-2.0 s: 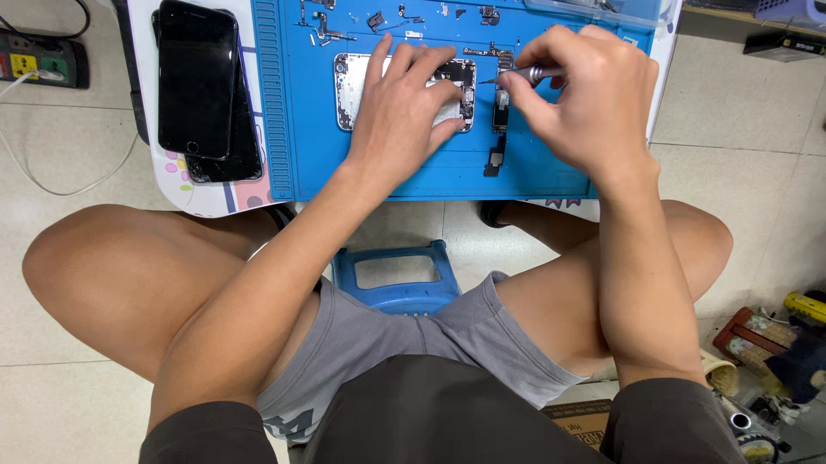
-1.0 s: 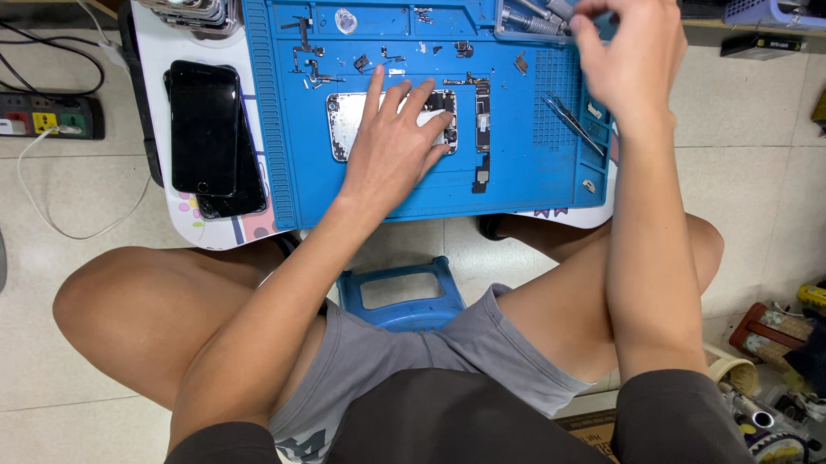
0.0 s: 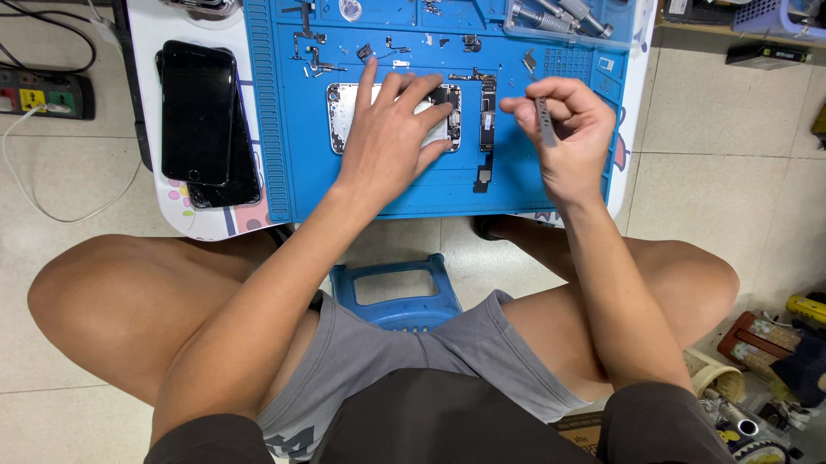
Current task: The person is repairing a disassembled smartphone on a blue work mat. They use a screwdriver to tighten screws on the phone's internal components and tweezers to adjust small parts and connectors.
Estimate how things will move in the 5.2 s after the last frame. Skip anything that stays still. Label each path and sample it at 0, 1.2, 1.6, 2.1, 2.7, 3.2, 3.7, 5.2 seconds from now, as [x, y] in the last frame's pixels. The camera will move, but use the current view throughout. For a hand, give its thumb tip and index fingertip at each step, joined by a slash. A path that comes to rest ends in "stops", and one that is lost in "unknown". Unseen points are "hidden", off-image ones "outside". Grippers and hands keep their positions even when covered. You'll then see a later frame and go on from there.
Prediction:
curved metal tweezers: [545, 121] [510, 110] [511, 109] [504, 117] [509, 118] [513, 132] [528, 118] [464, 75]
right hand: [517, 106]/[528, 91] [478, 107]/[475, 108] [478, 107]/[475, 108] [471, 113]/[473, 111] [477, 112]/[477, 112] [480, 132]/[478, 133] [497, 116]/[493, 128] [451, 98]/[462, 103]

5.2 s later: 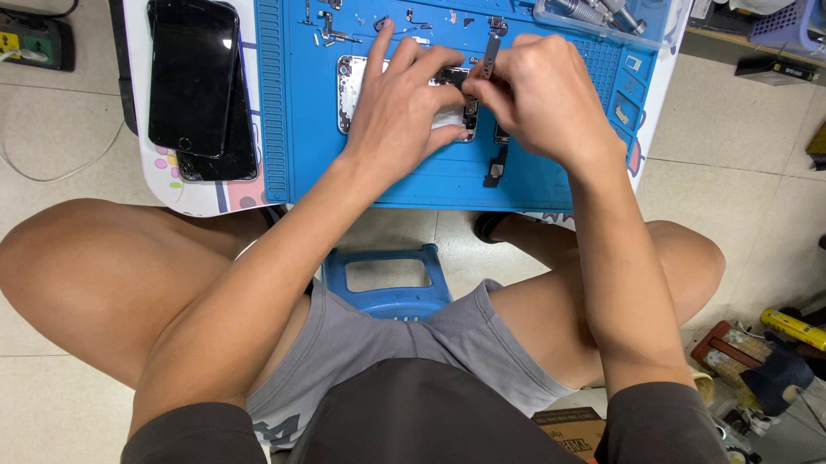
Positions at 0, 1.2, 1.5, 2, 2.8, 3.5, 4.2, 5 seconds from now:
curved metal tweezers: [489, 59] [526, 136] [523, 136] [539, 124] [574, 101] [578, 102] [619, 123] [611, 134]
left hand: [468, 134]/[465, 104] [473, 133]/[472, 96] [475, 134]/[470, 94] [475, 133]/[470, 94] [496, 108]/[493, 109] [495, 110]/[491, 115] [500, 106]/[499, 116] [503, 112]/[502, 122]
right hand: [473, 83]/[483, 90] [499, 133]/[498, 135] [495, 133]/[495, 137] [502, 122]/[503, 128] [533, 96]/[526, 98] [536, 96]/[526, 102] [604, 107]/[596, 99] [649, 119]/[608, 94]

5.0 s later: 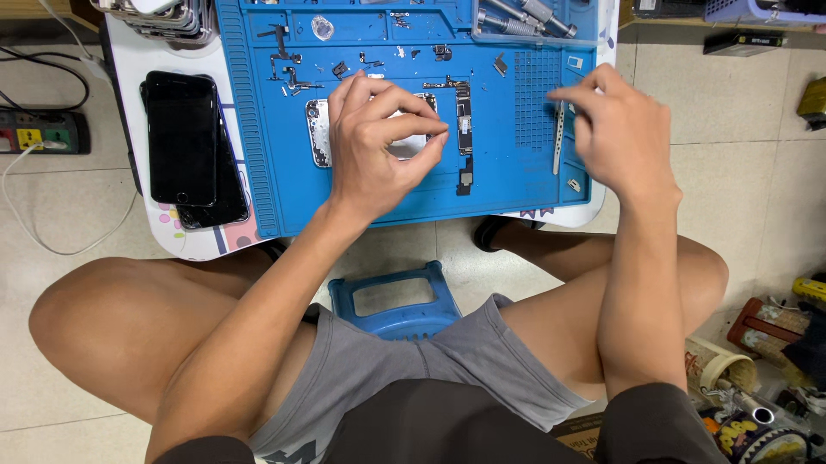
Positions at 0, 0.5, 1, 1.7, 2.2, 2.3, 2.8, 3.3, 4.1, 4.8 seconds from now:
silver precision screwdriver: [542, 13] [538, 9] [581, 31] [545, 74] [499, 92] [496, 95] [492, 94] [485, 95] [447, 100] [439, 105]
left hand: [447, 129]/[446, 137] [446, 131]/[440, 140] [441, 125]/[441, 127] [449, 133]/[446, 131] [445, 126]/[444, 124] [445, 125]/[444, 125] [444, 126]/[443, 126] [447, 127]/[446, 115] [431, 164]/[421, 121] [430, 164]/[420, 119]
right hand: [593, 113]/[552, 97] [558, 19]/[562, 14] [590, 32]/[591, 25] [531, 72]/[522, 80] [497, 99]/[493, 97] [495, 100]/[494, 97] [493, 97]/[490, 99] [491, 96]/[488, 98] [448, 102]/[446, 106] [442, 107]/[441, 106]

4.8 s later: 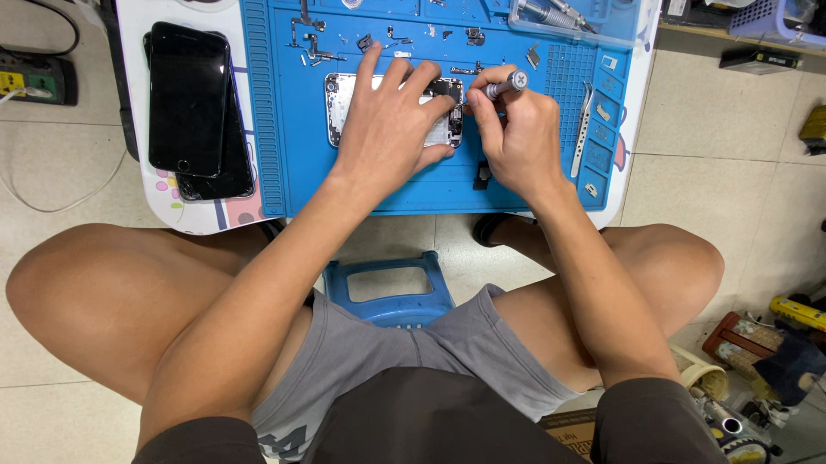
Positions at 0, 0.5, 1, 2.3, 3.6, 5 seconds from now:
right hand: [476, 92]/[474, 91] [470, 94]/[470, 92] [462, 91]/[492, 59] [473, 59]/[477, 63] [478, 89]/[479, 65] [466, 92]/[490, 81]

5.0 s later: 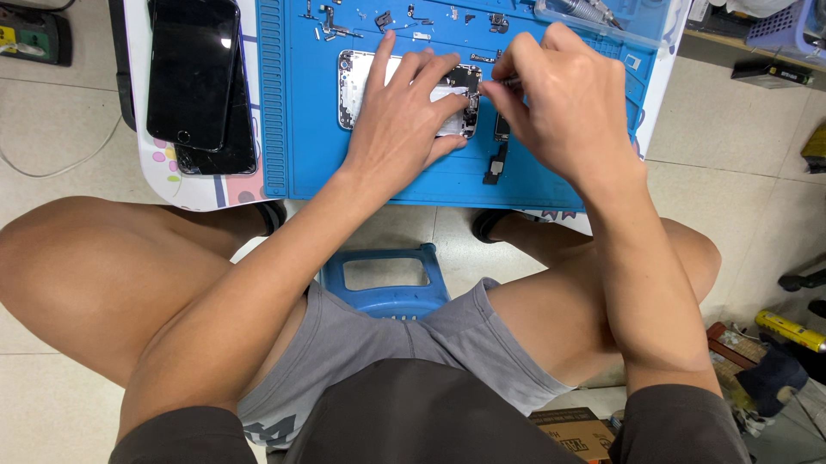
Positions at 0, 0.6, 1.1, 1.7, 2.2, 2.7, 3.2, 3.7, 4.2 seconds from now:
silver precision screwdriver: [511, 84] [511, 79] [516, 82] [513, 82] [513, 79] [502, 107] [514, 102] [509, 82] [511, 81]
left hand: [466, 142]/[462, 105] [466, 142]/[465, 90] [469, 143]/[470, 88] [468, 81]/[473, 86] [479, 86]/[473, 57] stops
right hand: [488, 81]/[515, 71] [496, 85]/[511, 65] [498, 84]/[517, 69] [504, 88]/[513, 70] [507, 93]/[515, 66] [501, 100]/[505, 106] [502, 102]/[515, 98] [494, 85]/[523, 74] [498, 82]/[518, 68]

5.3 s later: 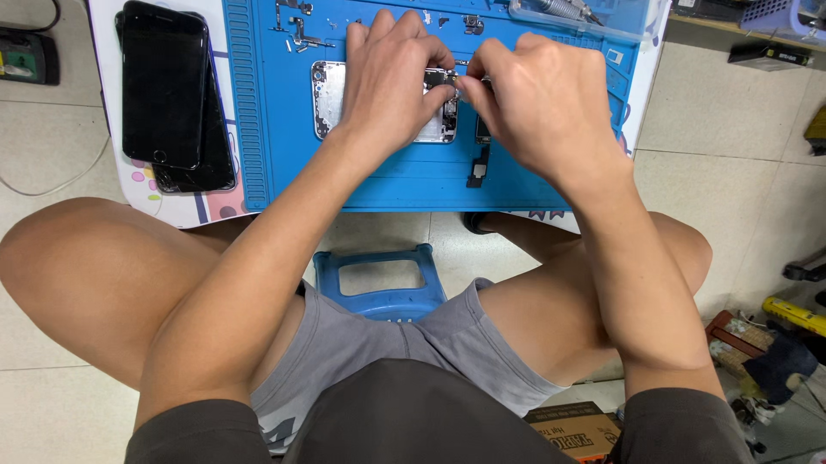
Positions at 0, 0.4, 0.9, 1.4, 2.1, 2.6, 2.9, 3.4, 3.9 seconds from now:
silver precision screwdriver: [488, 79] [479, 77] [485, 87] [504, 92] [490, 105] [481, 106] [482, 103] [476, 113] [481, 112]
right hand: [464, 79]/[488, 73] [459, 80]/[481, 66] [461, 88]/[485, 68] [488, 94]/[493, 76] [475, 109]/[482, 92] [464, 101]/[468, 93] [456, 102]/[482, 85] [488, 122]/[472, 104] [474, 104]/[478, 107]

